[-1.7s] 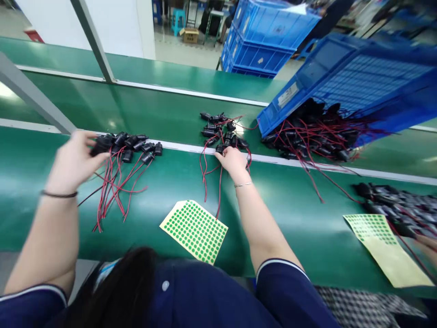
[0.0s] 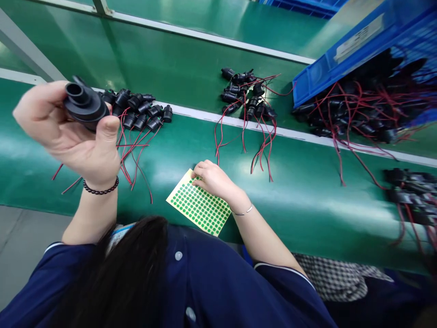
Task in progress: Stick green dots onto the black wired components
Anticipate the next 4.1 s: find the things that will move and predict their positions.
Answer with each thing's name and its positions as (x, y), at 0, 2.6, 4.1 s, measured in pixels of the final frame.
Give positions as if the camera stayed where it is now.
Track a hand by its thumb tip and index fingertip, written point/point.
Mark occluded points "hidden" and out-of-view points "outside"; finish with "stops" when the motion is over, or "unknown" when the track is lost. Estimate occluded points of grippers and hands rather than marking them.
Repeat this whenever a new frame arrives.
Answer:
black wired component: (86, 105) (170, 144) (182, 166)
left hand: (119, 121)/(75, 89) (180, 144)/(175, 137) (185, 170)/(187, 164)
right hand: (192, 183)/(192, 180) (193, 153)/(198, 155) (189, 168)/(191, 169)

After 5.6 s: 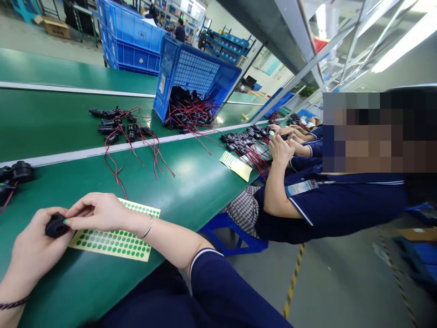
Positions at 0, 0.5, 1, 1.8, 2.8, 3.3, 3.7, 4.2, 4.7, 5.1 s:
black wired component: (56, 226) (58, 226) (52, 229) (59, 222) (61, 222) (62, 221) (60, 222) (60, 221) (65, 223) outside
left hand: (74, 221)/(65, 217) (74, 222)/(64, 217) (72, 218)/(68, 216) (70, 225)/(66, 217) (73, 229)/(71, 216) (75, 228)/(70, 217) (76, 229)/(70, 217) (77, 230)/(70, 216) (78, 233)/(74, 217) outside

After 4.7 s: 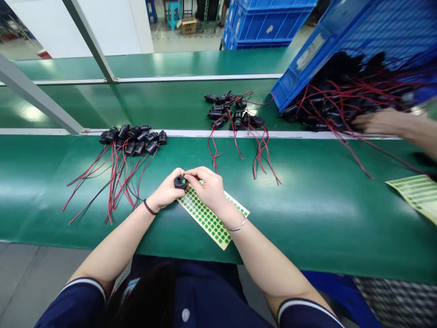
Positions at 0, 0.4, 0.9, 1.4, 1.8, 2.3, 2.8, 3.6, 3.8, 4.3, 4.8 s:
black wired component: (180, 182) (134, 150) (129, 151) hidden hidden hidden hidden hidden hidden hidden hidden
black wired component: hidden hidden (227, 116) (158, 159) (141, 162) (161, 165) (176, 177) (176, 177) (172, 174) (176, 176) (180, 180)
left hand: (185, 194)/(184, 181) (138, 155)/(133, 148) (137, 153)/(120, 142) (153, 152)/(167, 154) (153, 153)/(147, 158) (173, 166)/(164, 163) (185, 183)/(179, 177) (186, 178)/(177, 173) (184, 176)/(175, 171) (186, 181)/(178, 171) (184, 184)/(181, 174)
right hand: (187, 174)/(183, 177) (207, 146)/(205, 147) (223, 108)/(220, 117) (172, 135)/(178, 143) (192, 189)/(188, 184) (191, 196)/(187, 185) (191, 195)/(190, 190) (188, 177)/(189, 175) (189, 176)/(191, 175) (188, 175)/(192, 178) (185, 182)/(189, 184)

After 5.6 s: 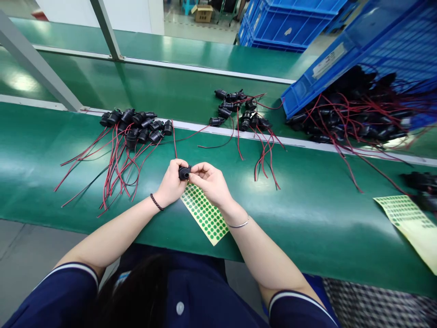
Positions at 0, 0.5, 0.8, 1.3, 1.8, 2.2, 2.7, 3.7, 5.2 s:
black wired component: (184, 173) (184, 174) (182, 171) (181, 171) (183, 173) (183, 172) (182, 172) (96, 128) hidden
black wired component: (216, 121) (216, 121) (216, 121) (216, 121) (216, 121) (216, 121) (216, 121) (216, 121) (173, 145)
left hand: (183, 177)/(185, 167) (183, 177)/(186, 168) (187, 176)/(183, 165) (188, 177)/(184, 166) (190, 177)/(185, 167) (191, 177)/(185, 168) (188, 178)/(184, 167) (122, 136)/(102, 123) (173, 151)/(168, 139)
right hand: (187, 176)/(193, 172) (186, 177)/(192, 172) (186, 176)/(190, 171) (189, 174)/(188, 171) (191, 172)/(189, 172) (191, 172)/(188, 172) (190, 172)/(187, 173) (207, 159)/(205, 161) (176, 140)/(178, 136)

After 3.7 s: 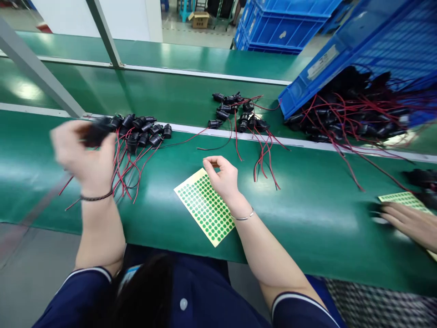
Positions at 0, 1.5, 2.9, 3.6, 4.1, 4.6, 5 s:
black wired component: (98, 133) hidden (152, 152) stops
black wired component: (214, 124) (160, 150) (166, 162) (177, 172) (177, 171) (181, 177) (186, 182)
green dot sticker: hidden hidden hidden (194, 173) (194, 174) (192, 174) (191, 183)
left hand: (122, 141)/(103, 129) (172, 154)/(167, 142) (180, 165)/(169, 156) (191, 176)/(184, 170) (192, 176)/(184, 170) (190, 179)/(187, 175) (190, 183)/(189, 181)
right hand: (205, 161)/(203, 163) (175, 142)/(176, 139) (188, 191)/(183, 188) (195, 175)/(197, 178) (195, 177)/(197, 176) (195, 177)/(198, 181) (191, 183)/(195, 186)

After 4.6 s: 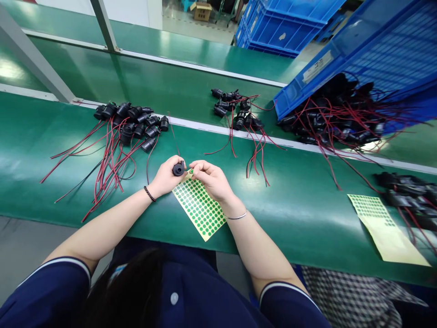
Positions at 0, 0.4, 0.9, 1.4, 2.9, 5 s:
black wired component: (178, 169) (181, 174) (181, 175) (181, 175) (180, 174) (108, 127)
green dot sticker: (188, 168) (187, 177) hidden hidden (185, 175) hidden
left hand: (186, 173)/(183, 169) (186, 177)/(185, 175) (183, 177)/(185, 176) (182, 177)/(185, 175) (186, 178)/(185, 174) (123, 140)/(99, 115)
right hand: (191, 171)/(194, 175) (187, 176)/(191, 179) (188, 178)/(190, 179) (185, 177)/(189, 173) (189, 173)/(187, 175) (203, 163)/(199, 164)

